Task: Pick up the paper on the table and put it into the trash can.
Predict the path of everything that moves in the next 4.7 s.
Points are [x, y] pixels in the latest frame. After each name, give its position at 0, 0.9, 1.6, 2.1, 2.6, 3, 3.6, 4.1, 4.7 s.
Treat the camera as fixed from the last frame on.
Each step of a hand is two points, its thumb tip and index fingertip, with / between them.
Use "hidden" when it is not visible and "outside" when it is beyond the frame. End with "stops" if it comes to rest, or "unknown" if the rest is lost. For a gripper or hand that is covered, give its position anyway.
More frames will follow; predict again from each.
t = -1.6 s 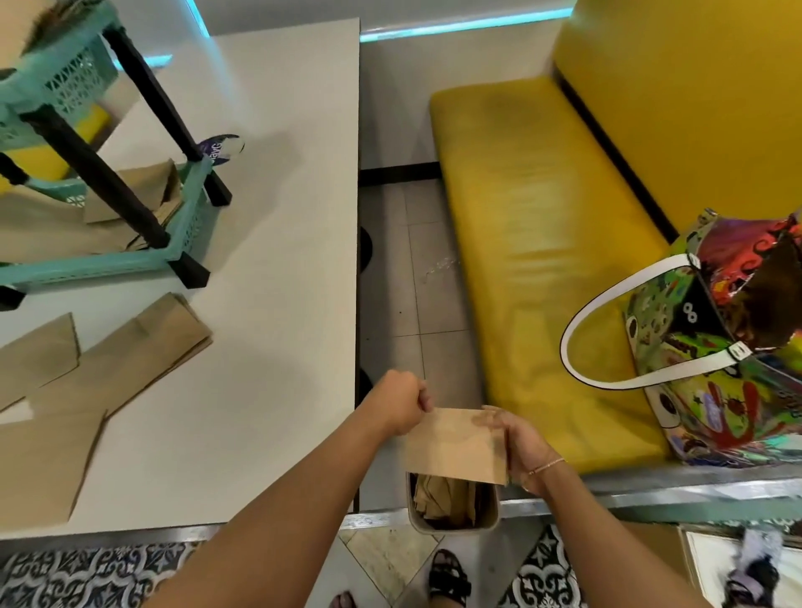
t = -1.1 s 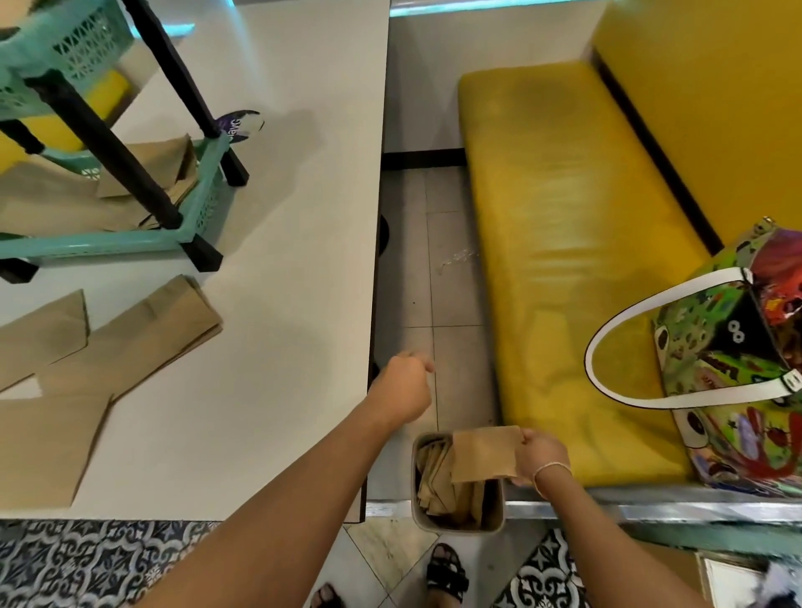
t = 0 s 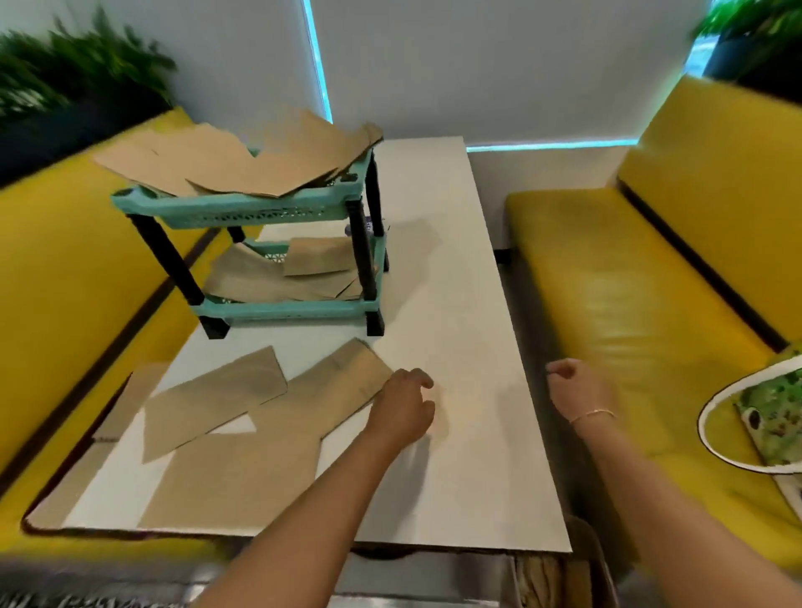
brown paper bag: [232, 480] [281, 476] [308, 465] [387, 424] [576, 446] [659, 485] hidden hidden hidden
brown paper bag: [213, 401] [213, 401] [227, 395] [321, 301] [553, 318] [605, 358] [632, 422] [650, 525] [615, 552]
left hand: [429, 398]/[429, 377] [292, 424]/[283, 414] [171, 410]/[128, 406] [290, 288]/[275, 281] [532, 296]/[515, 302] [596, 347]/[590, 347] [602, 395]/[596, 388] [597, 406]/[579, 388] [571, 378]/[565, 359]
right hand: [554, 372]/[544, 367] [309, 433]/[311, 428] [344, 423]/[344, 428] [443, 394]/[423, 400] [659, 434]/[648, 431] [727, 472]/[700, 465] [642, 471]/[652, 456] [683, 544]/[673, 539] [606, 492]/[601, 490]

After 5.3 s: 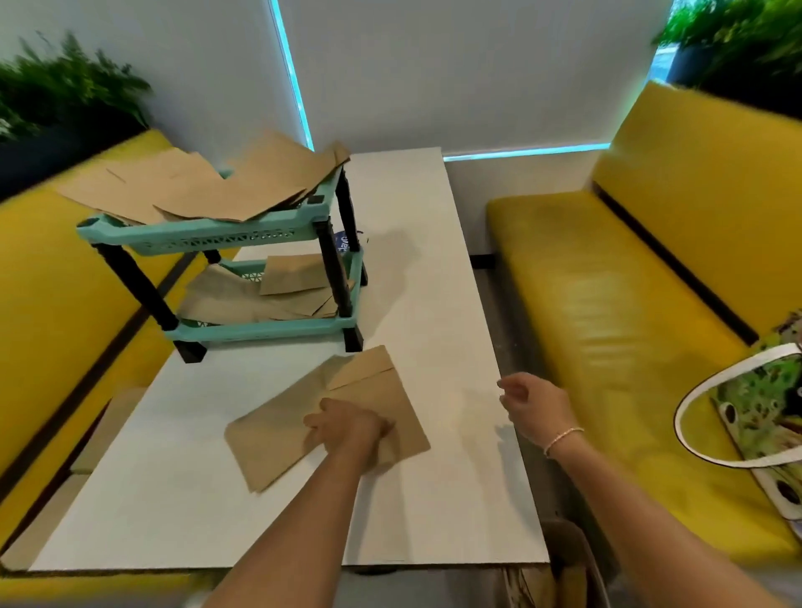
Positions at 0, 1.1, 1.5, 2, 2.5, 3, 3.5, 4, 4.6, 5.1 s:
brown paper bag: [378, 407] [447, 493] [451, 494] [557, 388] [648, 526] [644, 556] hidden hidden hidden hidden
brown paper bag: [276, 432] [352, 435] [356, 427] [431, 342] [597, 381] [584, 430] [606, 531] [595, 563] hidden hidden
brown paper bag: hidden hidden hidden [307, 434] [307, 434] [307, 434] [307, 434] [307, 434] [330, 418] [355, 450]
left hand: [394, 420]/[328, 409] [356, 420]/[322, 378] [355, 415]/[324, 377] [413, 344]/[422, 337] [589, 362]/[573, 349] [569, 427]/[571, 428] [586, 450]/[571, 427] [558, 406]/[548, 382] [362, 393]/[340, 380] [351, 435]/[324, 413]
right hand: [503, 391]/[498, 381] [498, 452]/[492, 445] [503, 450]/[497, 445] [619, 377]/[614, 361] [667, 503]/[656, 497] [599, 465]/[625, 421] [643, 517]/[631, 519] [602, 535]/[602, 523] [543, 436]/[545, 425] [484, 414]/[486, 402]

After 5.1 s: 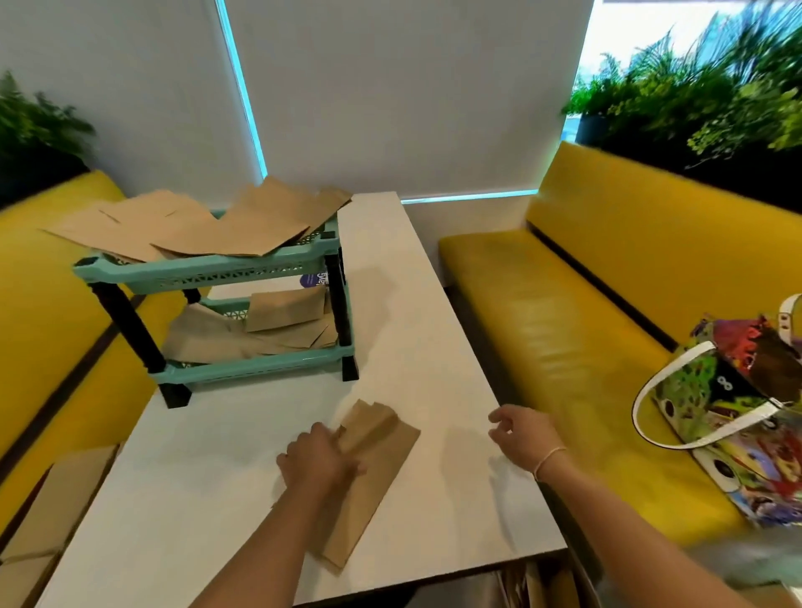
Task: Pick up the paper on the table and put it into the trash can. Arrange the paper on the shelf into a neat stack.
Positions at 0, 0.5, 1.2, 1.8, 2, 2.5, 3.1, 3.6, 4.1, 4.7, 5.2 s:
brown paper bag: [366, 476] [413, 481] [616, 459] [582, 533] [582, 533] hidden hidden hidden hidden hidden hidden
brown paper bag: hidden [315, 484] [411, 497] [580, 385] [581, 392] [581, 527] [581, 543] hidden hidden hidden hidden
stack of brown paper bags: [244, 222] [244, 222] [244, 222] [244, 222] [244, 222] [244, 222] [244, 222] [244, 222] [244, 222] [262, 229] [256, 187]
left hand: [365, 460]/[334, 441] [426, 448]/[411, 444] [432, 454]/[394, 410] [568, 359]/[557, 354] [572, 389]/[563, 386] [576, 432]/[560, 414] [552, 421]/[543, 412] [504, 352]/[499, 344] [295, 215]/[296, 201] [187, 195]/[184, 181] [205, 142]/[211, 132]
right hand: [490, 422]/[488, 411] [444, 445]/[449, 422] [666, 471]/[659, 469] [598, 509]/[603, 510] [597, 458]/[602, 428] [607, 503]/[596, 504] [574, 511]/[571, 512] [523, 379]/[524, 377] [359, 200]/[362, 189] [268, 239]/[258, 240] [215, 60]/[209, 61]

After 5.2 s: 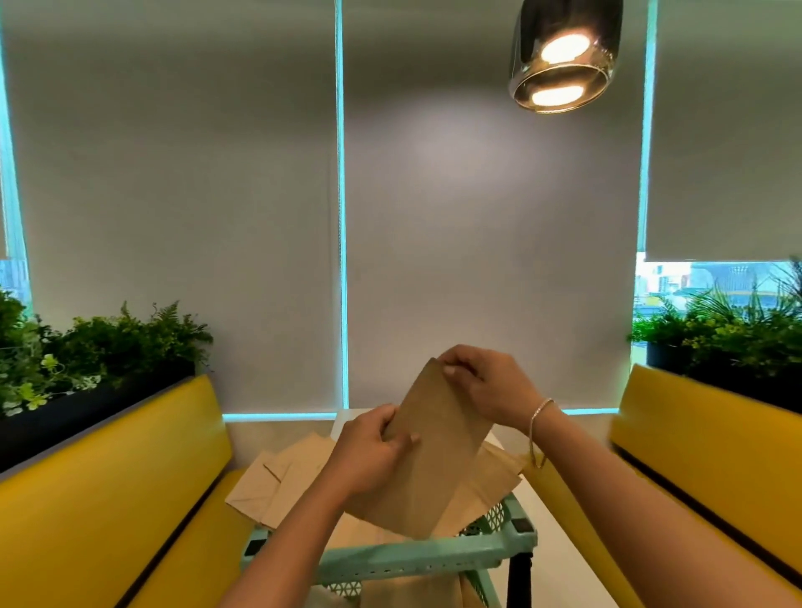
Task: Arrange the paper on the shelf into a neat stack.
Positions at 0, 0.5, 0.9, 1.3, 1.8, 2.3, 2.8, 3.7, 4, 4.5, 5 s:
stack of brown paper bags: [424, 449] [404, 406] [384, 421] [377, 457] [375, 461] [365, 475] [372, 471] [374, 469] [376, 494] [361, 472] [366, 463]
brown paper bag: [486, 483] [486, 483] [486, 483] [454, 488] [439, 391] [372, 441] [374, 448] [373, 450] hidden hidden hidden
brown paper bag: hidden hidden hidden hidden [470, 460] [470, 460] [470, 460] [421, 384] [350, 424] [358, 443] [368, 449]
brown paper bag: hidden hidden hidden hidden hidden hidden hidden [460, 466] [460, 466] [460, 466] [455, 489]
left hand: [416, 424]/[419, 412] [362, 400]/[356, 396] [370, 424]/[375, 413] [356, 452]/[355, 440] [350, 447]/[353, 442] [338, 438]/[369, 446] [360, 450]/[356, 449] [352, 446]/[355, 451] [348, 447]/[363, 445] [319, 439]/[355, 443] [352, 449]/[348, 449]
right hand: [448, 359]/[433, 354] [437, 353]/[424, 348] [435, 442]/[416, 425] [469, 502]/[483, 445] [469, 378]/[463, 377] [400, 463]/[373, 449] [442, 460]/[453, 428] [452, 360]/[453, 358] [409, 438]/[390, 433] [405, 497]/[389, 478] [467, 465]/[478, 424]

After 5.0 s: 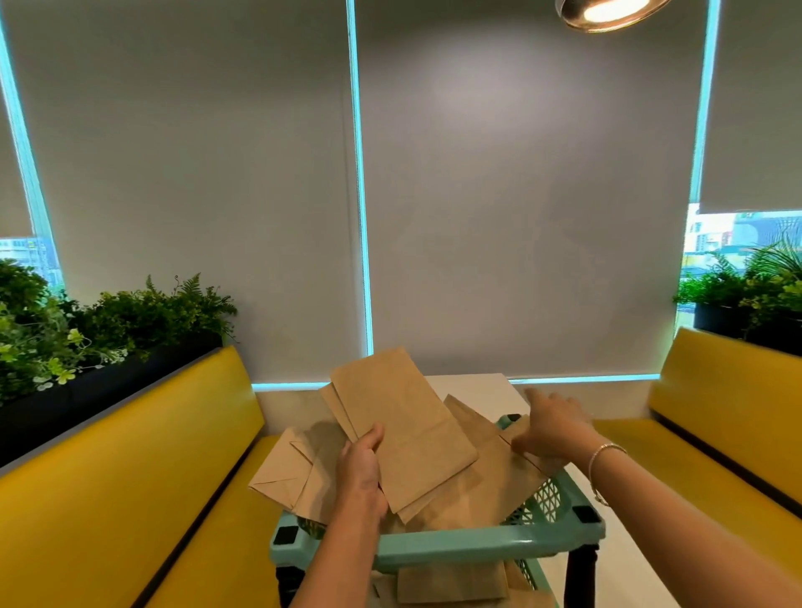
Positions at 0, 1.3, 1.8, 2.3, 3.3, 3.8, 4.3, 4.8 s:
stack of brown paper bags: [399, 436] [417, 439] [426, 448] [464, 436] [472, 438] [474, 443] [469, 433] [466, 434]
brown paper bag: [508, 474] [434, 413] [423, 445] [468, 434] [483, 437] hidden hidden hidden
brown paper bag: hidden [331, 458] [331, 458] [361, 481] [364, 436] [428, 406] [466, 426] hidden
brown paper bag: hidden hidden hidden hidden hidden [346, 455] [346, 455] [423, 397]
left hand: [384, 424]/[379, 424] [406, 430]/[402, 422] [406, 421]/[409, 424] [393, 463]/[376, 429] [365, 399]/[350, 387] [393, 407]/[380, 398] [441, 448]/[414, 429] [398, 399]/[383, 393]
right hand: [513, 441]/[523, 396] [438, 412]/[457, 393] [437, 463]/[437, 405] [476, 445]/[503, 407] [488, 446]/[509, 412] [492, 433]/[506, 406] [500, 414]/[504, 398] [494, 426]/[494, 399]

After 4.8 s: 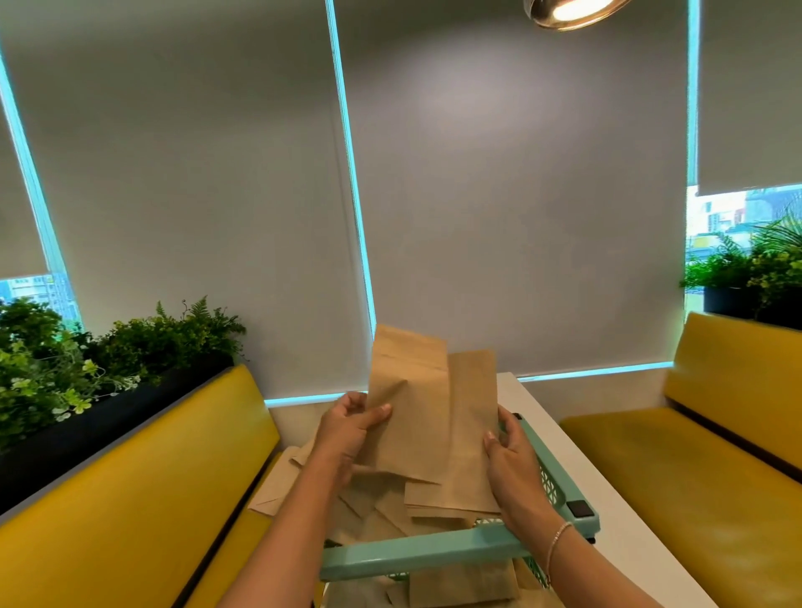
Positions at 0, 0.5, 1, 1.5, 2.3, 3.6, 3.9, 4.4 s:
stack of brown paper bags: [461, 436] [453, 433] [445, 459] [435, 448] [516, 409] [513, 422] stops
brown paper bag: [406, 404] [429, 433] [437, 452] [433, 443] [515, 403] hidden hidden hidden
brown paper bag: hidden hidden hidden hidden [431, 477] [428, 473] [436, 475] [447, 484]
left hand: [392, 407]/[377, 402] [366, 409]/[391, 404] [387, 430]/[411, 420] [411, 426]/[407, 391] [427, 447]/[408, 425] [407, 450]/[410, 452] [439, 471]/[422, 440] [466, 431]/[453, 405]
right hand: [487, 427]/[487, 400] [476, 426]/[477, 409] [483, 423]/[472, 410] [480, 420]/[468, 405] [524, 408]/[541, 393] [524, 414]/[540, 398] stops

